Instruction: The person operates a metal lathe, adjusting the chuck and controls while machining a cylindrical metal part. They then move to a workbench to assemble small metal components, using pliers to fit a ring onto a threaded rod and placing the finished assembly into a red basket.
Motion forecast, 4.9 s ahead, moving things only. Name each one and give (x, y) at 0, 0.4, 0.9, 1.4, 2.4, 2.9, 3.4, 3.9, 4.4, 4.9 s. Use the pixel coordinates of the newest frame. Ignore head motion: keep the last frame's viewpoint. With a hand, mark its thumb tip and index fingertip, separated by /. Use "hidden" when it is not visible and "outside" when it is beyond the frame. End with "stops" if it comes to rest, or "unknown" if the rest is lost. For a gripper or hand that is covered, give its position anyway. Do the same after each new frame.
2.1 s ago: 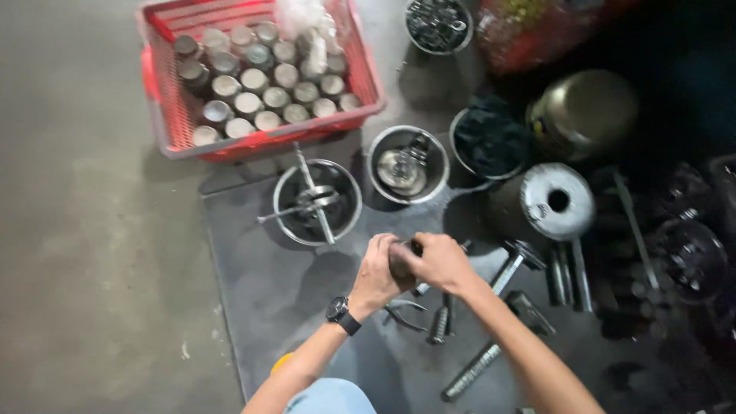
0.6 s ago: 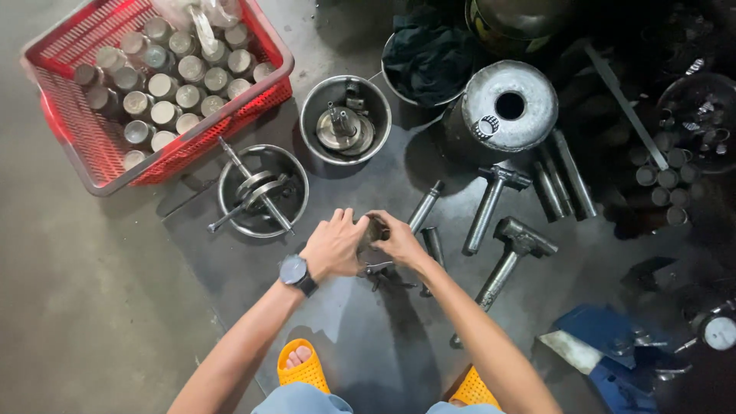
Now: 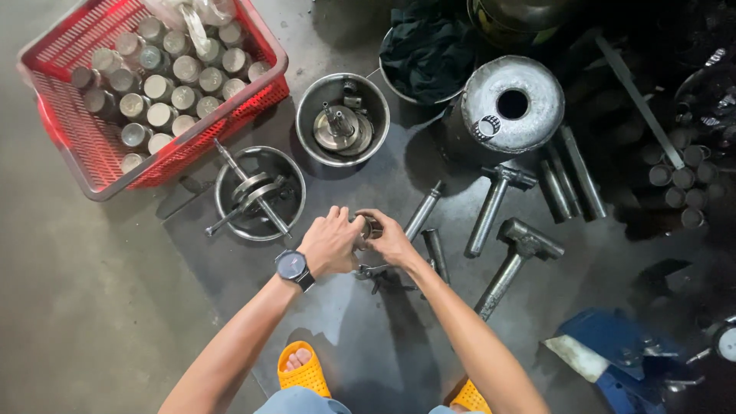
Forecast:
small glass jar of steel rollers: (360, 233) (357, 233) (353, 232) (349, 232) hidden hidden hidden (351, 232) (331, 228) (329, 223)
slotted metal bearing cage ring: (488, 127) (488, 127) (488, 127) (488, 127) (488, 127) (488, 127) (488, 127) (488, 127) (488, 127) (475, 142)
left hand: (347, 258)/(352, 229) (345, 259)/(352, 231) (354, 257)/(356, 232) (346, 252)/(344, 232) (344, 254)/(351, 219) (344, 250)/(357, 222) (348, 253)/(358, 228) (351, 246)/(351, 223) (345, 238)/(322, 212) (350, 241)/(333, 220)
right hand: (365, 246)/(357, 216) (367, 246)/(361, 215) (368, 247)/(364, 216) (370, 243)/(369, 212) (371, 238)/(375, 212) (365, 241)/(367, 210) (367, 240)/(368, 212) (365, 239)/(367, 213) (371, 236)/(376, 209) (461, 149)/(491, 123)

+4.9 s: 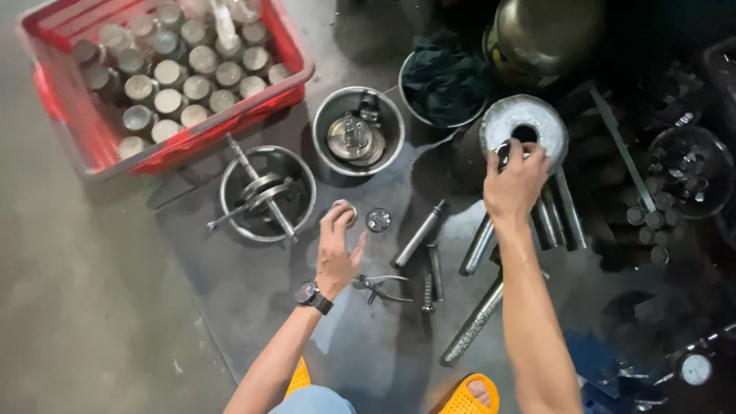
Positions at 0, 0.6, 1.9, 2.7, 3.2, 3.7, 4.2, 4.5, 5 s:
small round jar lid: (378, 220) (388, 215) (390, 241) stops
slotted metal bearing cage ring: (504, 152) (371, 239) (380, 239) stops
left hand: (364, 234)/(351, 211) (369, 242)/(375, 242) (376, 248)/(379, 240) (380, 251)/(383, 240) (380, 253)/(384, 242) (379, 248)/(382, 247) (381, 252)/(383, 244) stops
right hand: (486, 157)/(518, 136) (390, 230)/(391, 203) (397, 234)/(396, 231) (393, 241)/(392, 237) (395, 237)/(395, 233) (399, 247)/(400, 238) (388, 245)/(388, 239) (386, 245)/(389, 243) (389, 237)/(393, 236)

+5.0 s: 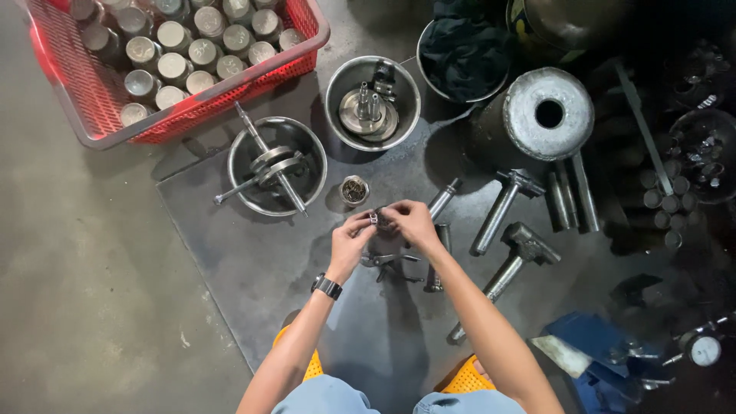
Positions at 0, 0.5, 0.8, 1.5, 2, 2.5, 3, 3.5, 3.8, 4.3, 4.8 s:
metal pliers: (384, 261) (384, 261) (384, 261) (384, 261) (384, 261) (384, 261) (384, 261) (384, 261) (382, 263) (400, 242) (397, 226)
left hand: (372, 228)/(375, 219) (363, 228)/(369, 220) (364, 228)/(367, 222) (371, 234)/(373, 225) (364, 229)/(367, 224) (368, 229)/(370, 219) (369, 228)/(372, 218) (374, 229)/(377, 219) (373, 223)/(376, 213) (369, 213)/(376, 210) (373, 213)/(378, 205)
right hand: (381, 216)/(385, 214) (390, 222)/(392, 216) (385, 216)/(391, 212) (373, 222)/(377, 221) (389, 220)/(390, 217) (384, 224)/(384, 221) (380, 216)/(377, 212) (381, 227)/(386, 225) (390, 274)/(390, 261) (406, 253)/(418, 255) (401, 231)/(408, 228)

